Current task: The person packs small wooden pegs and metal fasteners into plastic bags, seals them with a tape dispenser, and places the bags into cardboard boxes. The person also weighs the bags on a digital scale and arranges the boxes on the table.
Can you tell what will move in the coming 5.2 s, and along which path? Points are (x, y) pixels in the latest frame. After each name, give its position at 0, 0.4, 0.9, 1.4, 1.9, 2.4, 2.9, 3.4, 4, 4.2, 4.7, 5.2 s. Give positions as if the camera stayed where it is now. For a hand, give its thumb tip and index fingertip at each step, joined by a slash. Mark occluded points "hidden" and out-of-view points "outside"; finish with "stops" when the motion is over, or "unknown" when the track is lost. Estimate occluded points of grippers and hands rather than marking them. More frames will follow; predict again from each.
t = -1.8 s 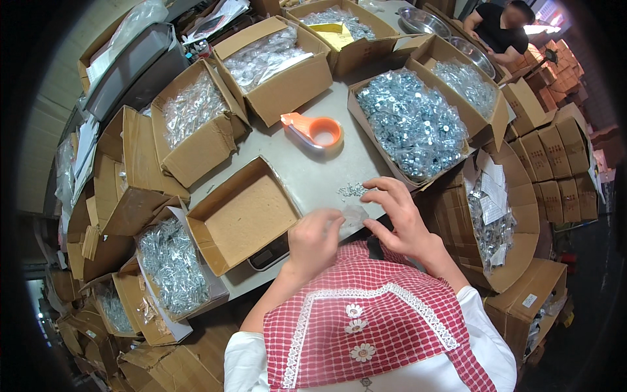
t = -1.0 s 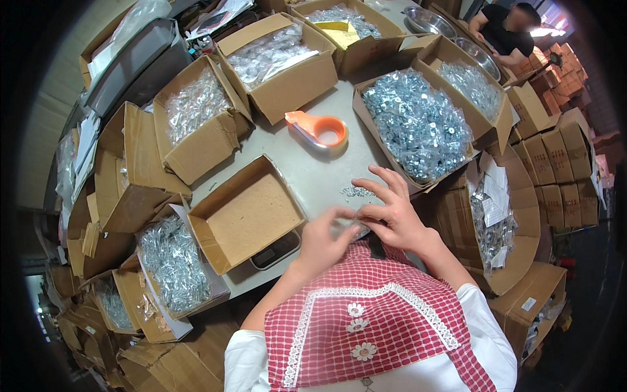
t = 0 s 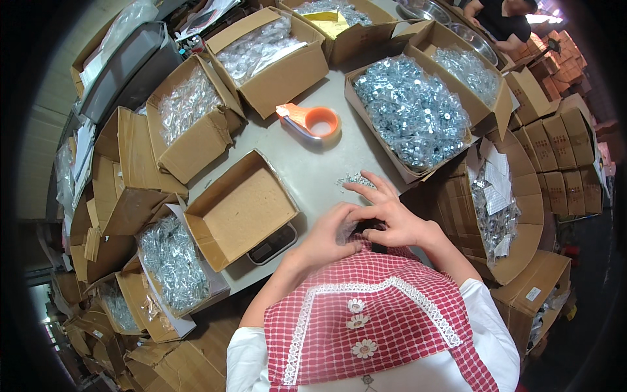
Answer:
small clear plastic bag: (346, 228) (338, 219) (337, 213) (336, 202) (336, 191) (336, 186) (336, 186) (335, 208) (336, 200) (337, 193) (337, 185) (336, 183)
bunch of small metal screws: (356, 180) (356, 180) (352, 179) (339, 175) (332, 183) (329, 182) (328, 182) (338, 177) (336, 173) (338, 170) (330, 181) (327, 180)
left hand: (361, 247)/(364, 212) (345, 225)/(345, 211) (345, 220)/(343, 203) (344, 208)/(344, 192) (347, 201)/(345, 178) (352, 190)/(343, 171) (345, 195)/(343, 174) (343, 215)/(343, 199) (343, 208)/(343, 191) (343, 202)/(344, 185) (349, 183)/(346, 173) (345, 187)/(344, 171)
right hand: (364, 238)/(347, 219) (373, 197)/(365, 182) (355, 186)/(357, 169) (345, 170)/(341, 166) (337, 182)/(336, 179) (341, 182)/(332, 180) (343, 182)/(331, 177) (348, 199)/(347, 159) (341, 172)/(338, 166) (344, 167)/(342, 165) (336, 176)/(336, 176) (334, 176)/(334, 173)

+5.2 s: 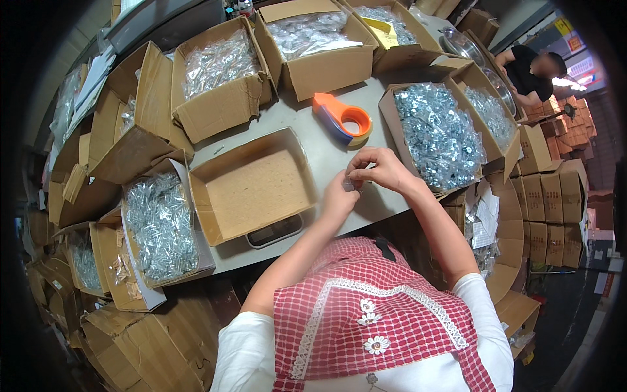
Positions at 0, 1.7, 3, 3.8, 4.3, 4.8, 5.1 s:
small clear plastic bag: (349, 184) (340, 212) (350, 184) (348, 188) (347, 206) stops
bunch of small metal screws: (350, 178) (349, 176) (352, 177) (355, 167) stops
left hand: (357, 190)/(359, 174) (349, 220)/(352, 207) (355, 194)/(357, 177) (361, 200)/(359, 179) (356, 211)/(357, 195) (356, 215)/(352, 195) (354, 213)/(349, 192)
right hand: (354, 176)/(353, 173) (347, 185)/(342, 175) (356, 174)/(352, 170) (376, 164)/(365, 153) (361, 153)/(351, 140) (351, 152)/(342, 139) (362, 144)/(357, 134)

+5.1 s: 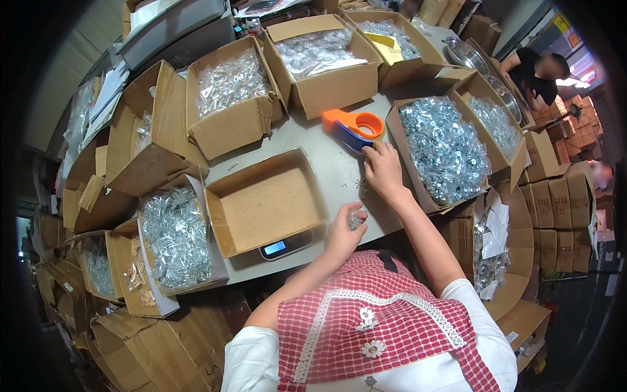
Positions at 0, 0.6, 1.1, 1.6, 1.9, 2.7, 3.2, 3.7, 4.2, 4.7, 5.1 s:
small clear plastic bag: (355, 220) (353, 226) (351, 229) (346, 227) (347, 224) (358, 209) (356, 206) (358, 206) (358, 205) (358, 205) (355, 221)
bunch of small metal screws: (362, 183) (361, 183) (350, 194) (368, 197) (367, 194) (366, 188) (358, 198) (357, 199) (358, 200) (358, 198) (369, 192)
left hand: (364, 227)/(359, 207) (362, 231)/(360, 213) (361, 233)/(360, 217) (356, 232)/(356, 216) (355, 231)/(355, 213) (364, 217)/(364, 201) (366, 216)/(366, 197) (364, 214)/(366, 195) (364, 214)/(366, 194) (365, 215)/(366, 198) (362, 230)/(364, 215)
right hand: (370, 160)/(365, 150) (368, 172)/(361, 163) (349, 193)/(348, 190) (369, 213)/(367, 183) (362, 204)/(361, 192) (368, 182)/(365, 180) (364, 198)/(360, 196) (363, 198)/(359, 195) (364, 197)/(360, 193) (364, 193)/(357, 190) (372, 212)/(373, 180)

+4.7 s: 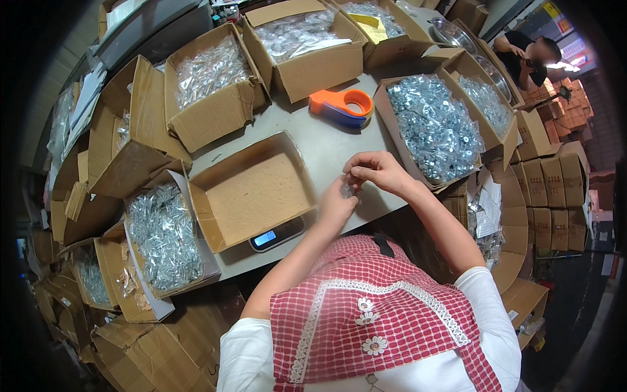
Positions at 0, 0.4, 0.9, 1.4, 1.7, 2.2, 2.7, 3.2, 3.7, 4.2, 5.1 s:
small clear plastic bag: (348, 188) (346, 205) (347, 201) (349, 193) (348, 193) (348, 193) (349, 193) (349, 194) (350, 194) (351, 193) (340, 214)
bunch of small metal screws: (349, 180) (359, 174) (352, 175) (354, 181) (351, 187) (350, 189) (349, 193) (349, 196) (351, 196) (352, 195) (340, 215)
left hand: (356, 198)/(356, 181) (354, 214)/(355, 198) (356, 210)/(357, 194) (357, 202)/(355, 188) (359, 201)/(356, 187) (358, 201)/(353, 185) (354, 203)/(354, 186) (355, 203)/(354, 186) (355, 202)/(353, 184) (355, 203)/(353, 184) (350, 218)/(350, 204)
right hand: (354, 175)/(347, 173) (363, 195)/(362, 162) (355, 172)/(359, 168) (359, 181)/(358, 178) (355, 188)/(353, 184) (357, 186)/(354, 182) (361, 194)/(354, 189) (361, 193)/(358, 188) (358, 192)/(354, 182) (358, 191)/(354, 181) (364, 173)/(356, 156)

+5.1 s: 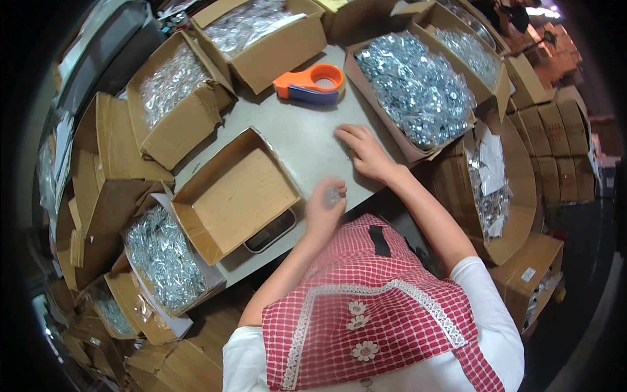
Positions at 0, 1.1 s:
small clear plastic bag: (332, 197) (381, 293)
bunch of small metal screws: (332, 198) (381, 293)
left hand: (343, 199)/(341, 185) (391, 288)/(383, 283)
right hand: (350, 149)/(337, 133) (331, 169)/(327, 160)

